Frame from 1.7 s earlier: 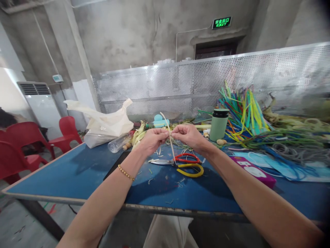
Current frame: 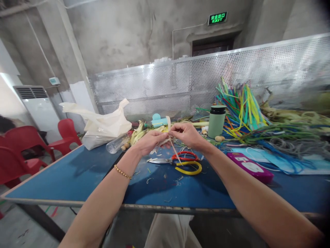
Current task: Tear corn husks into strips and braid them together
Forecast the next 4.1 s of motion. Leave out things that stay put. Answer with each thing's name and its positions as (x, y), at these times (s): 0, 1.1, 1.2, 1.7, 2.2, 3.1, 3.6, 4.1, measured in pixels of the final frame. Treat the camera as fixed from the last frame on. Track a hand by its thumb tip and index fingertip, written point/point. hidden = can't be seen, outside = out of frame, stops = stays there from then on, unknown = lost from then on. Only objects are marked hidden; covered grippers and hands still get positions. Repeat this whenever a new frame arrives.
pale corn husk strips: (169, 135) (163, 135) (164, 135) (164, 133) (166, 133) (166, 128) stops
left hand: (171, 135)/(173, 142) (165, 129)/(164, 128) (164, 129)/(162, 128) (166, 130)/(165, 129) (166, 130)/(166, 130) (168, 129)/(168, 129) (167, 128)/(165, 136) (169, 129)/(169, 131)

